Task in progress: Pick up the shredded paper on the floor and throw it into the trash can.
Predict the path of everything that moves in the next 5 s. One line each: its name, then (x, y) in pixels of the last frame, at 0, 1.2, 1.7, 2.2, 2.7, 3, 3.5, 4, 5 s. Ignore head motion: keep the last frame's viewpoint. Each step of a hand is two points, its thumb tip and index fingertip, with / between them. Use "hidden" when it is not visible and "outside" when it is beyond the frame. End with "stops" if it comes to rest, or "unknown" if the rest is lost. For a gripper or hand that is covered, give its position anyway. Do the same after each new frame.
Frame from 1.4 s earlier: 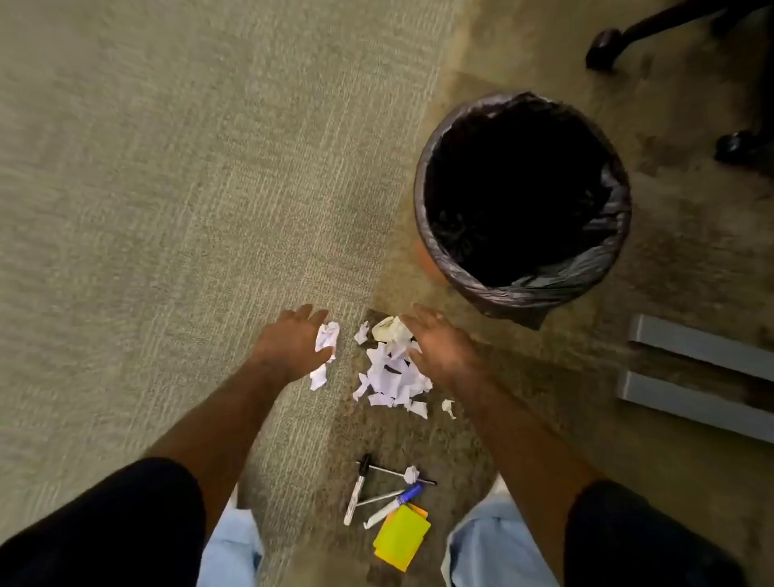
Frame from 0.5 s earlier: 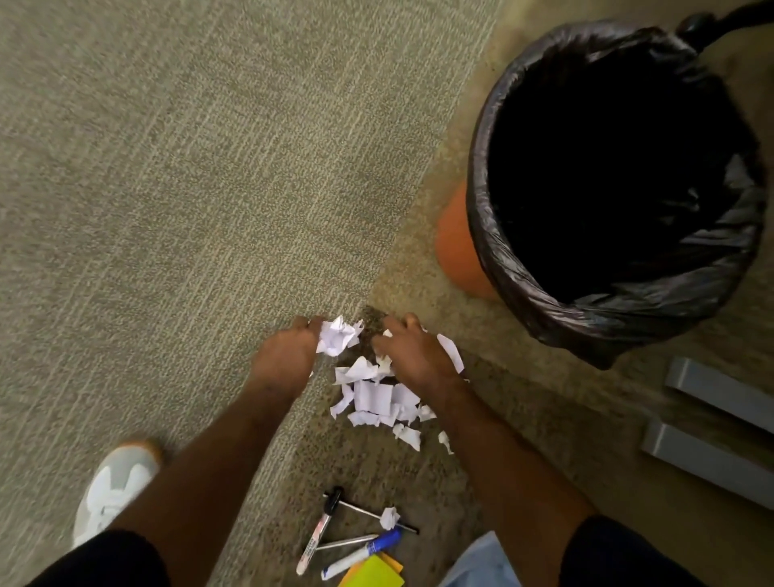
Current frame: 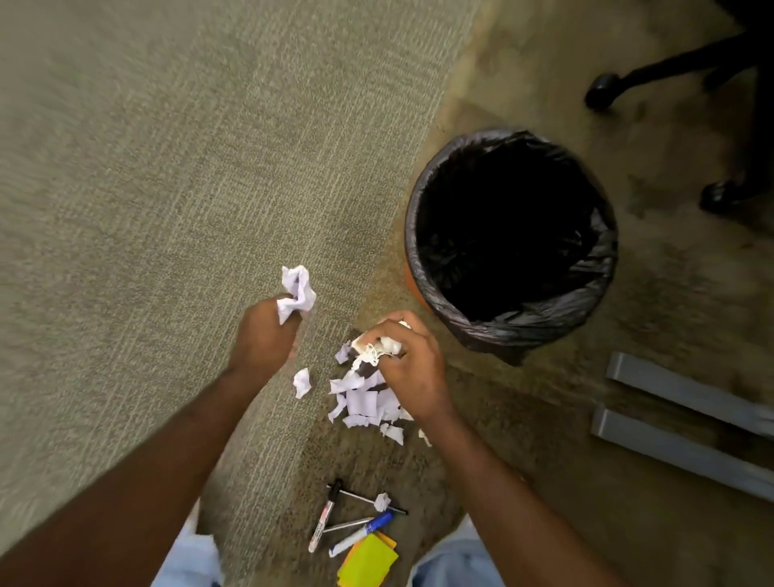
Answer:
crumpled white paper: (295, 293) (457, 263) (457, 263) (457, 263) (457, 263) (457, 263) (457, 263) hidden hidden
crumpled cream paper: (377, 347) (481, 270) (481, 270) (481, 270) (481, 270) (481, 270) (481, 270) hidden hidden
bunch of white paper scraps: (357, 399) (357, 399) (357, 399) (366, 412) (363, 408) (345, 392) (407, 292) (475, 272) (462, 265)
bunch of torn paper scraps: (388, 407) (388, 407) (388, 407) (393, 414) (406, 413) (413, 423) (515, 319) (514, 264) (479, 275)
left hand: (299, 311)/(303, 319) (396, 313)/(388, 318) (383, 421)/(380, 358) (360, 431)/(366, 387) (359, 409)/(365, 395) (358, 401)/(351, 389) (431, 294)/(426, 280) (508, 249)/(486, 219) (337, 456)/(335, 438)
right hand: (391, 360)/(363, 342) (539, 302)/(519, 296) (401, 395)/(406, 353) (385, 444)/(381, 388) (410, 420)/(393, 409) (420, 417)/(407, 407) (508, 299)/(517, 292) (507, 260)/(529, 224) (410, 486)/(418, 427)

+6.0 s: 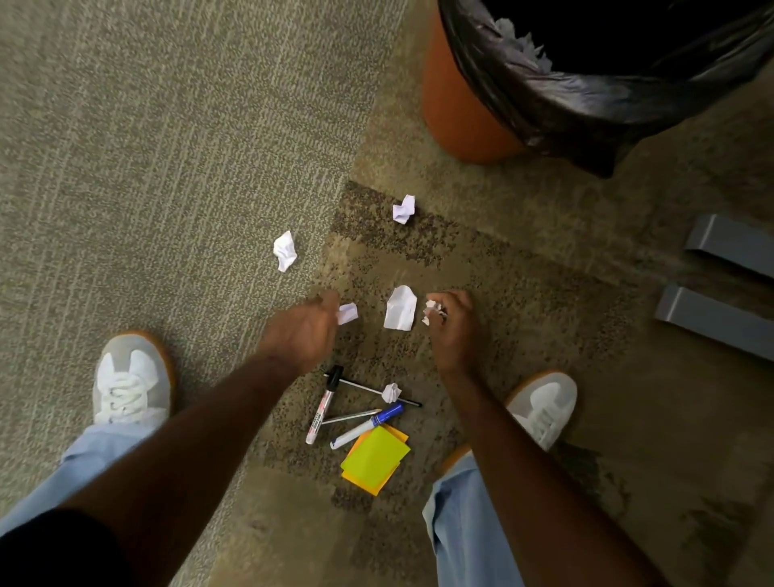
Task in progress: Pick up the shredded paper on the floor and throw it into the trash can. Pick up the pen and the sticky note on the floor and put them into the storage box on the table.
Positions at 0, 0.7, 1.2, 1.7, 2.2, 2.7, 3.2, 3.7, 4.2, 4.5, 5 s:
small crumpled paper scrap: (404, 209) (404, 209) (404, 203) (429, 216) (464, 232) (514, 256) outside hidden hidden hidden hidden
flat white paper scrap: (400, 309) (429, 274) hidden hidden hidden hidden hidden hidden hidden hidden hidden
tiny cream paper scrap: (427, 361) (427, 361) (427, 361) (443, 327) (444, 341) hidden hidden hidden hidden hidden hidden
small paper ball: (392, 392) (392, 392) (392, 392) (392, 392) (401, 346) (417, 266) outside hidden hidden hidden hidden
left hand: (340, 314)/(333, 307) (298, 275)/(295, 279) (298, 239)/(276, 236) (371, 362)/(374, 350) (398, 389)/(397, 370) (428, 275)/(415, 249) outside outside unknown
right hand: (431, 312)/(431, 299) (434, 270)/(425, 272) (389, 206)/(415, 193) (455, 339)/(440, 313) (453, 342)/(438, 310) (517, 240)/(513, 242) outside outside outside (336, 67)/outside (386, 417)/(438, 360)

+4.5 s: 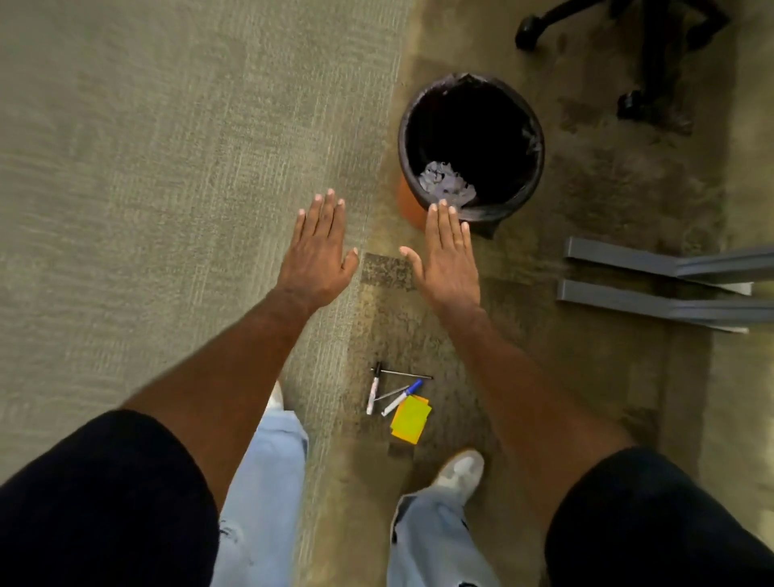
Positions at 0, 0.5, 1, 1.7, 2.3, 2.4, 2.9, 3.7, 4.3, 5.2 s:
black-capped marker: (374, 389) (374, 389) (374, 389) (374, 389) (373, 380) (368, 380) (380, 373) outside hidden hidden
blue-capped marker: (402, 398) (402, 398) (402, 398) (406, 396) (369, 371) (366, 372) (379, 361) outside hidden hidden
yellow and orange sticky notes: (411, 419) (411, 419) (411, 419) (408, 420) (410, 420) (410, 420) (433, 407) outside hidden hidden
left hand: (353, 249)/(338, 202) (396, 357)/(389, 322) (399, 407)/(395, 377) (397, 395)/(393, 389) (375, 385)/(361, 377) (370, 388)/(356, 380) (377, 376)/(370, 371) outside unknown
right hand: (405, 246)/(437, 210) (419, 367)/(438, 336) (414, 422)/(431, 393) (409, 426)/(426, 396) (418, 423)/(424, 400) (419, 423)/(423, 401) (444, 410)/(445, 399) outside unknown

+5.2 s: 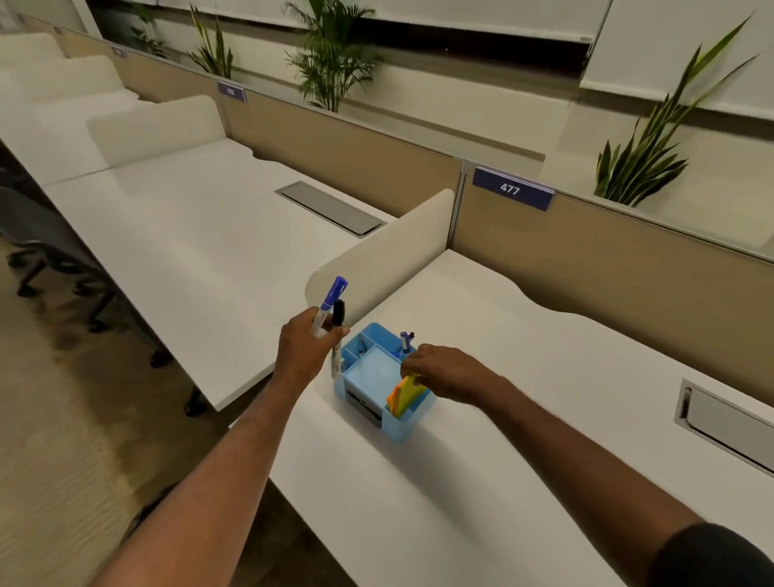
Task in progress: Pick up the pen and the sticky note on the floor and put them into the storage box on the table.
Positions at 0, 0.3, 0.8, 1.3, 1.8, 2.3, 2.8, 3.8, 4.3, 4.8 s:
black-capped marker: (336, 339) (348, 329) (405, 316) (437, 343) (439, 365) (438, 370) stops
blue-capped marker: (325, 309) (337, 299) (396, 286) (417, 309) (422, 346) (441, 360) (433, 369) (436, 364) (421, 365) hidden
left hand: (347, 326)/(335, 322) (356, 316)/(346, 313) (409, 303)/(406, 301) (420, 318)/(416, 319) (425, 354)/(419, 344) (428, 344)/(424, 338) (406, 327)/(403, 326) (406, 330)/(401, 326) (383, 311)/(363, 279) (252, 330)/(218, 293)
right hand: (424, 377)/(409, 375) (428, 388)/(410, 384) (403, 290)/(405, 286) (442, 328)/(444, 324) (437, 361)/(438, 355) (438, 335)/(436, 330) (440, 367)/(450, 353) (437, 354)/(446, 345) (400, 329)/(415, 302) (275, 321)/(295, 270)

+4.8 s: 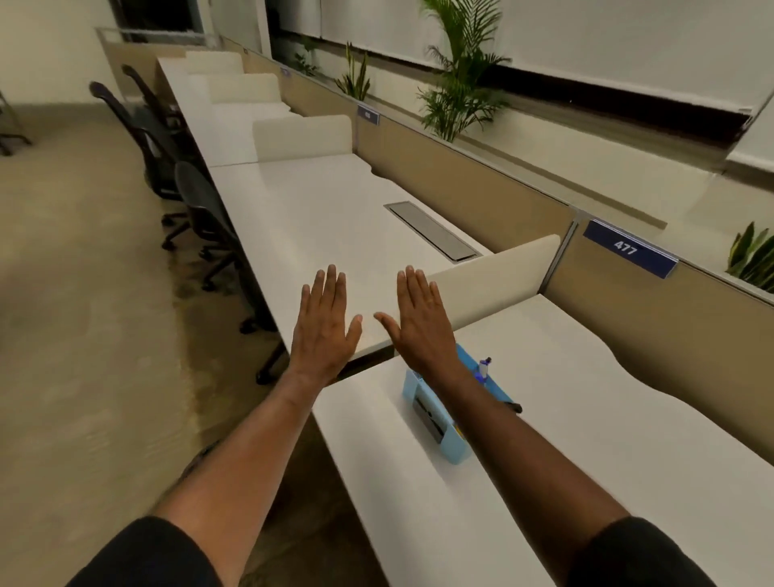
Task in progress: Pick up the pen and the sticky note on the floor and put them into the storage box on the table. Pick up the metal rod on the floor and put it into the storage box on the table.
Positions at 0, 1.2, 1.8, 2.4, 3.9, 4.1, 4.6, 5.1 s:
thin metal rod: hidden outside outside outside (410, 383) (472, 338) (453, 323) (444, 344)
thin metal rod: hidden outside outside outside (365, 348) (413, 329) (429, 328) (431, 345)
left hand: (357, 315)/(338, 278) outside/(115, 566) outside outside (363, 353)/(369, 341) (415, 333)/(418, 326) (430, 331)/(435, 329) (428, 349)/(432, 347)
right hand: (379, 313)/(405, 274) (191, 567)/(220, 512) outside outside (421, 386)/(411, 368) (465, 349)/(461, 342) (456, 330)/(456, 330) (445, 352)/(445, 354)

